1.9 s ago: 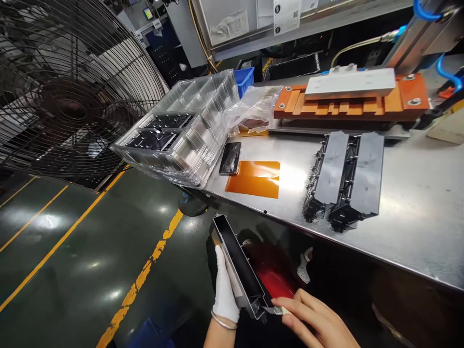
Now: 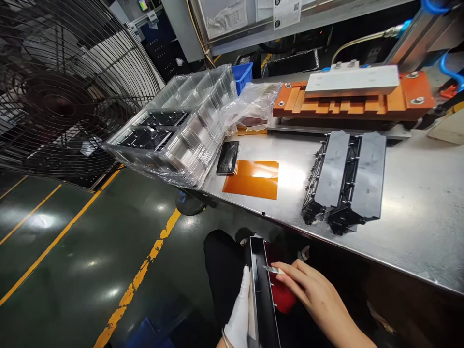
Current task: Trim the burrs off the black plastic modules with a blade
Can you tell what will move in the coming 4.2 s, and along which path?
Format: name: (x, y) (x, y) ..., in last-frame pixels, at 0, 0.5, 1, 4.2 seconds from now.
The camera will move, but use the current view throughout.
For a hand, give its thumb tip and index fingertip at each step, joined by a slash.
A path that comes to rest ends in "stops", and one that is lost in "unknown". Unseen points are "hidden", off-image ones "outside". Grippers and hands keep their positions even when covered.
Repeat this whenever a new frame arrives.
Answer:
black plastic module: (262, 295) (264, 298) (255, 298) (209, 261)
metal trimming knife: (281, 272) (284, 267) (297, 251) hidden
left hand: (250, 266)/(273, 281) (252, 271)/(276, 286) (243, 275)/(263, 293) (189, 263)/(202, 242)
right hand: (283, 273)/(274, 263) (283, 270)/(274, 261) (298, 250)/(292, 256) unknown

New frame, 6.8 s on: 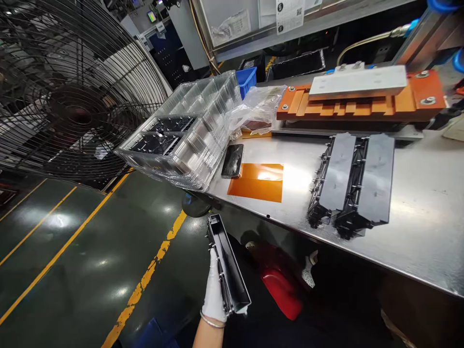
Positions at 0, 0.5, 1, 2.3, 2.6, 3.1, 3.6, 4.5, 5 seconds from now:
black plastic module: (228, 266) (226, 267) (241, 273) (265, 298) (265, 298) (260, 291) (260, 290) (238, 279) (236, 280)
metal trimming knife: hidden hidden (298, 285) (290, 285) (298, 277) (299, 289) (300, 303) (293, 309) (296, 318)
left hand: (217, 249)/(230, 248) (214, 256)/(224, 252) (245, 295)/(234, 256) (255, 320)/(248, 269) (255, 323)/(249, 270) (251, 304)/(249, 266) (250, 305)/(248, 265) (234, 280)/(254, 256) (234, 283)/(256, 258)

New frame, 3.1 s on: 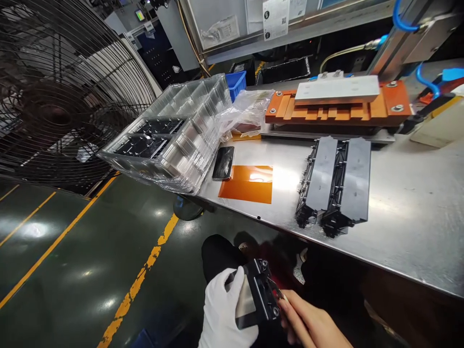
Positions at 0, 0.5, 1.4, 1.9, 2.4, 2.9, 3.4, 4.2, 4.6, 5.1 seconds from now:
black plastic module: (252, 295) (253, 294) (230, 284) (229, 285) (228, 285) (229, 288) (229, 285) (245, 280) (247, 286) (229, 286)
metal trimming knife: (290, 290) (291, 304) (284, 310) (288, 320) (296, 285) (293, 283) (289, 315) (290, 295) (286, 309) (288, 310)
left hand: (244, 308)/(241, 270) (243, 310)/(240, 269) (227, 285)/(246, 259) (226, 288)/(249, 261) (225, 292)/(250, 263) (228, 300)/(256, 272) (233, 292)/(253, 266) (232, 299)/(244, 258) (237, 304)/(237, 263) (224, 296)/(243, 262)

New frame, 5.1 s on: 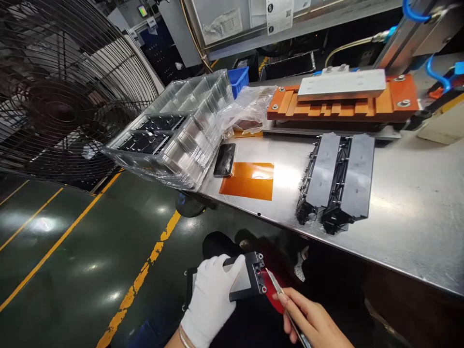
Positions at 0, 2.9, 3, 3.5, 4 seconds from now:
black plastic module: (228, 280) (241, 288) (241, 287) (241, 288) hidden
metal trimming knife: (286, 304) (282, 309) (282, 310) (285, 318) (282, 294)
left hand: (224, 289)/(243, 258) (238, 308)/(251, 290) (239, 307)/(252, 290) (236, 306)/(251, 297) unknown
right hand: (278, 295)/(274, 311) (267, 343)/(284, 330) (266, 343)/(287, 330) (262, 336)/(293, 336) (267, 302)/(271, 302)

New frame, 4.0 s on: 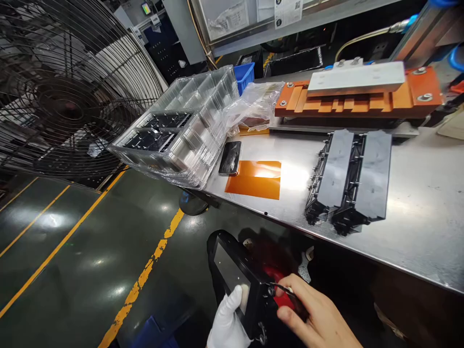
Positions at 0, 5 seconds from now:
metal trimming knife: (291, 296) (310, 282)
right hand: (276, 303)/(279, 303) (271, 287)/(270, 275)

